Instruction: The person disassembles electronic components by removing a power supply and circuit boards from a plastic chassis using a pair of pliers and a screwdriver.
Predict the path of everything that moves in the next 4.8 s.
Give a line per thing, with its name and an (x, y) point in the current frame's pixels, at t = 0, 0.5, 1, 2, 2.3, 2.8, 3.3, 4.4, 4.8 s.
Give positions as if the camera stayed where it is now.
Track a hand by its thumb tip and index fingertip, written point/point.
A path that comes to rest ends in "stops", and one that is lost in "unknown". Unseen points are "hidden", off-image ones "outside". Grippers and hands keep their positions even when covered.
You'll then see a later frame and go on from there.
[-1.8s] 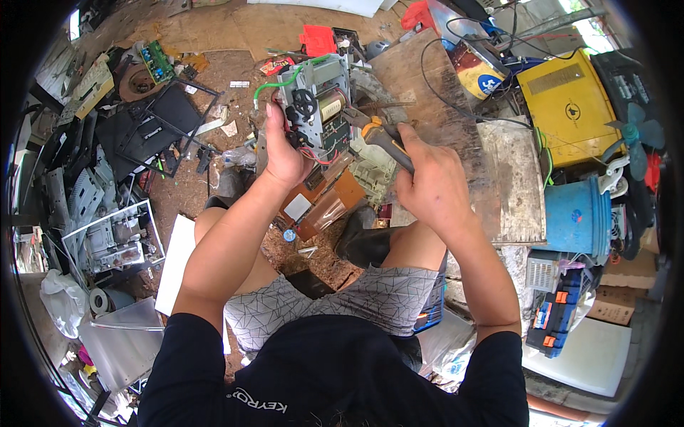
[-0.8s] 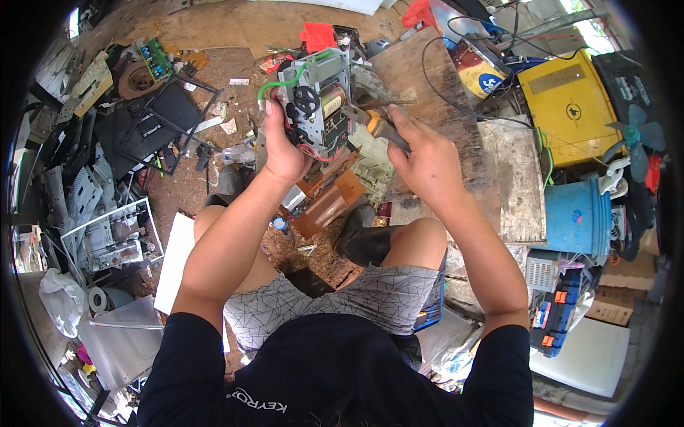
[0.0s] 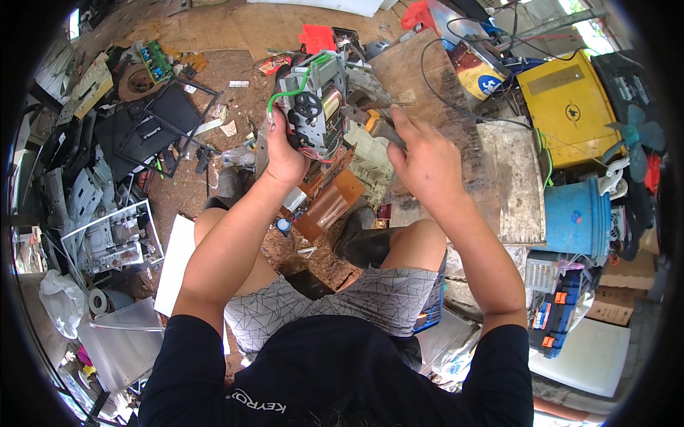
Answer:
grey metal mechanism with gears and wires: (314, 105) (313, 106) (307, 98) (280, 89) (287, 91) (302, 99) (306, 109) (295, 93) (297, 95)
orange circuit boards with ribbon cable: (323, 196) (321, 196) (320, 196) (328, 182) (324, 205) (313, 185) (318, 177) (332, 169) (407, 149)
pliers with orange and grey handles: (376, 124) (373, 122) (398, 118) (378, 145) stops
left hand: (268, 108)/(308, 82) (260, 107)/(302, 80) (251, 94)/(305, 77) (232, 94)/(291, 77) (241, 92)/(299, 81) (304, 84)/(322, 94) (281, 83)/(326, 95) (277, 78)/(320, 86) (268, 81)/(319, 95)
right hand: (395, 145)/(398, 107) (396, 145)/(393, 105) (391, 132)/(401, 112) (376, 135)/(389, 120) (311, 142)/(322, 115) (340, 115)/(341, 107) (358, 129)/(382, 103) (343, 192)/(333, 184) (470, 158)/(448, 142)

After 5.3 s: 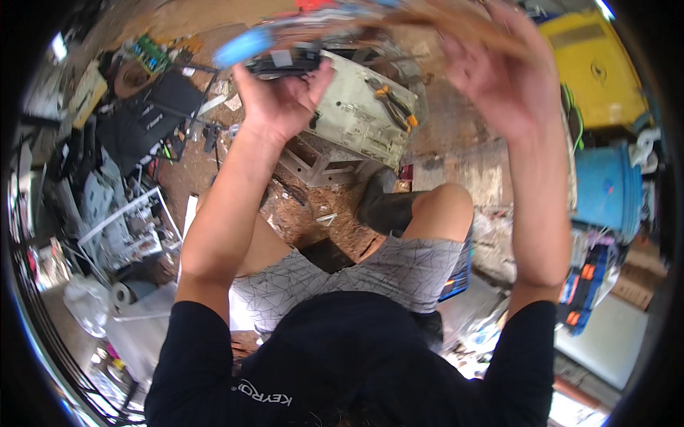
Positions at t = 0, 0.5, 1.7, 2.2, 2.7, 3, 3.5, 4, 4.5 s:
grey metal mechanism with gears and wires: (283, 59) (248, 44) (314, 104) (320, 106) (311, 107) (310, 107) (321, 113) stops
orange circuit boards with ribbon cable: (374, 21) (250, 6) (386, 133) (377, 130) stops
left hand: (241, 45)/(305, 40) (209, 53)/(261, 27) (288, 93)/(306, 95) (303, 97)/(323, 120) (296, 102)/(318, 130) (302, 113)/(312, 139) (295, 145)/(292, 143) (304, 161)/(294, 152) (284, 163)/(270, 168)
right hand: (505, 14)/(461, 6) outside (400, 196)/(421, 169) (382, 189)/(399, 160) (373, 177)/(385, 144) (370, 174)/(382, 141) (394, 191)/(411, 162) (420, 192)/(432, 173) (440, 270)/(440, 271)

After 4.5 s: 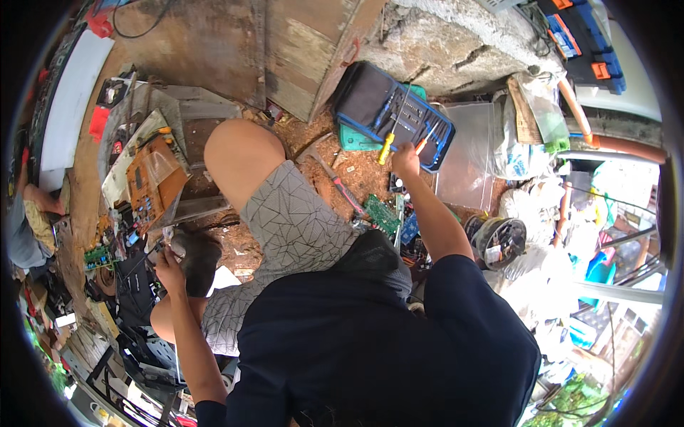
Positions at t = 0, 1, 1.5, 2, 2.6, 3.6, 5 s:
grey metal mechanism with gears and wires: (126, 233) (126, 233) (121, 230) (129, 226) (125, 226) (135, 206) (135, 203)
orange-handled screwdriver: (422, 144) (424, 145) (424, 145) (402, 120) (252, 3) (86, 228) (95, 208)
left hand: (168, 245)/(172, 251) (183, 259)/(178, 259) (124, 251)/(115, 251) (118, 211)/(101, 217) (131, 241)/(107, 222) (141, 226)/(126, 213) (140, 225)/(130, 217)
right hand: (395, 146)/(400, 145) (415, 143)/(415, 146) (419, 130)/(420, 134) (436, 135)/(435, 134) (252, 19)/outside (91, 211)/(91, 208) (99, 196)/(99, 183)

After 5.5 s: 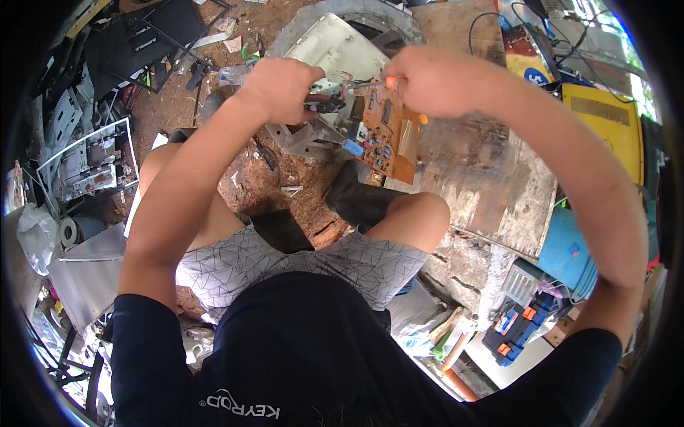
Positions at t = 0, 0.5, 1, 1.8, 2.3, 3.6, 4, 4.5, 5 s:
grey metal mechanism with gears and wires: (326, 98) (332, 108) (333, 107) (331, 107) (329, 104) (345, 98) (340, 91) (322, 82) (291, 51)
orange-handled screwdriver: (388, 81) (378, 92) (380, 94) (381, 91) (373, 88) (450, 241) hidden hidden hidden
left hand: (308, 111)/(309, 83) (312, 120)/(311, 93) (315, 118)/(313, 90) (313, 118)/(312, 91) (309, 116)/(307, 91) (325, 116)/(338, 79) (327, 107)/(346, 57) (307, 90)/(339, 63) (295, 59)/(301, 31)
right hand: (402, 89)/(407, 90) (387, 92)/(404, 101) (394, 104)/(412, 103) (395, 98)/(412, 104) (388, 92)/(405, 99) (455, 236)/(451, 232) (419, 258)/(416, 259) (363, 273)/(363, 276) (379, 276)/(380, 281)

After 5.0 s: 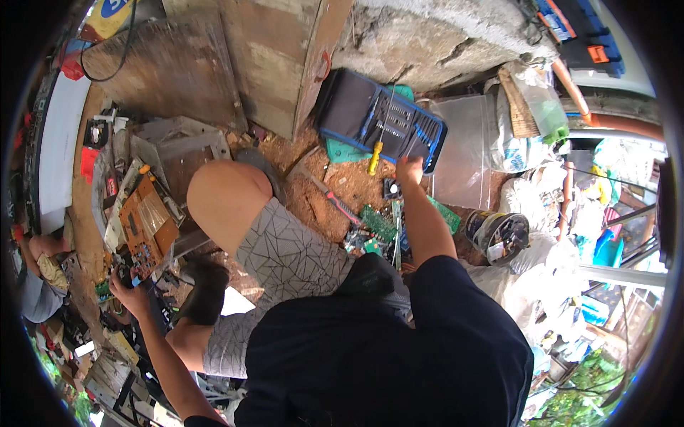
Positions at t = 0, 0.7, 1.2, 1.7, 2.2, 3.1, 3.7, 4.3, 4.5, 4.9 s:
grey metal mechanism with gears and wires: (126, 272) (126, 279) (125, 264) (132, 267) (125, 272) (133, 258) (131, 241) (114, 272) (111, 295) (100, 307)
orange circuit boards with ribbon cable: (146, 226) (146, 226) (146, 226) (146, 226) (146, 226) (146, 226) (149, 225) (125, 255) (119, 274) (114, 334)
blue-handled screwdriver: hidden hidden hidden hidden hidden (392, 131) (102, 253) (120, 118) (157, 138) (153, 157)
left hand: (130, 269)/(114, 267) (130, 276)/(117, 270) (136, 272)/(119, 268) (139, 272)/(125, 266) (133, 272)/(119, 266) (141, 261)/(123, 258) (142, 250)/(128, 246) (127, 283)/(107, 271) (124, 304)/(105, 293) (125, 347)/(116, 334)
right hand: (400, 159)/(411, 158) (396, 150)/(407, 144) (396, 142)/(411, 138) (402, 141)/(417, 136) (389, 133)/(402, 125) (389, 121)/(387, 110) (100, 254)/(100, 247) (134, 135)/(139, 124) (161, 158)/(172, 141) (157, 182)/(163, 155)

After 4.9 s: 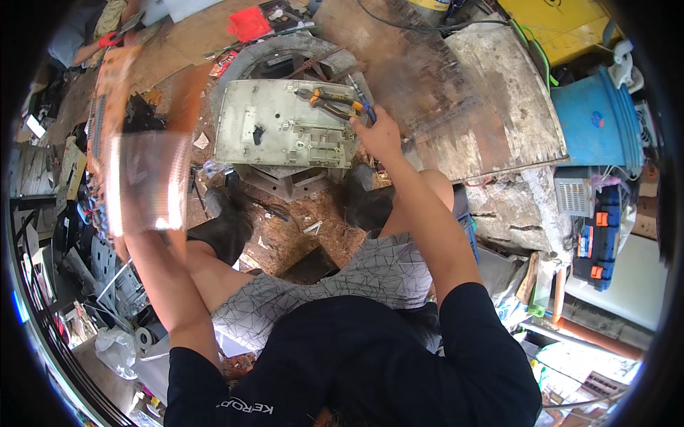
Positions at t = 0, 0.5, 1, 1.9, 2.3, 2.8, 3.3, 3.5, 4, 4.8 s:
grey metal mechanism with gears and wires: (142, 115) hidden hidden hidden hidden hidden (121, 135) (105, 165) (104, 202) (136, 151)
orange circuit boards with ribbon cable: (134, 155) (139, 157) (156, 138) (130, 123) (119, 130) (148, 112) (156, 102) (132, 127) (114, 164) (173, 135)
pliers with orange and grey handles: (329, 102) (331, 88) (353, 61) (353, 67) stops
blue-handled screwdriver: (367, 107) (346, 90) (366, 67) (373, 113) (379, 100) (332, 130) (337, 141) (309, 126) (140, 82) (199, 39)
cream plastic chassis panel: (286, 123) (286, 123) (286, 123) (289, 119) (278, 122) (265, 130) (283, 127) (260, 110) (107, 106) (50, 165)
left hand: (117, 181)/(116, 157) (122, 188)/(121, 168) (127, 171)/(131, 150) (119, 149)/(116, 141) (114, 151)/(110, 143) (134, 139)/(128, 136) (138, 140)/(121, 142) (122, 165)/(111, 165) (110, 198)/(100, 207) (149, 160)/(127, 154)
right hand: (351, 123)/(367, 114) (347, 109)/(352, 86) (356, 76)/(374, 68) (361, 119)/(371, 124) (364, 106)/(377, 108) (330, 158)/(332, 107) (330, 158)/(332, 123) (303, 144)/(306, 105) (142, 103)/(143, 72) (194, 58)/(206, 37)

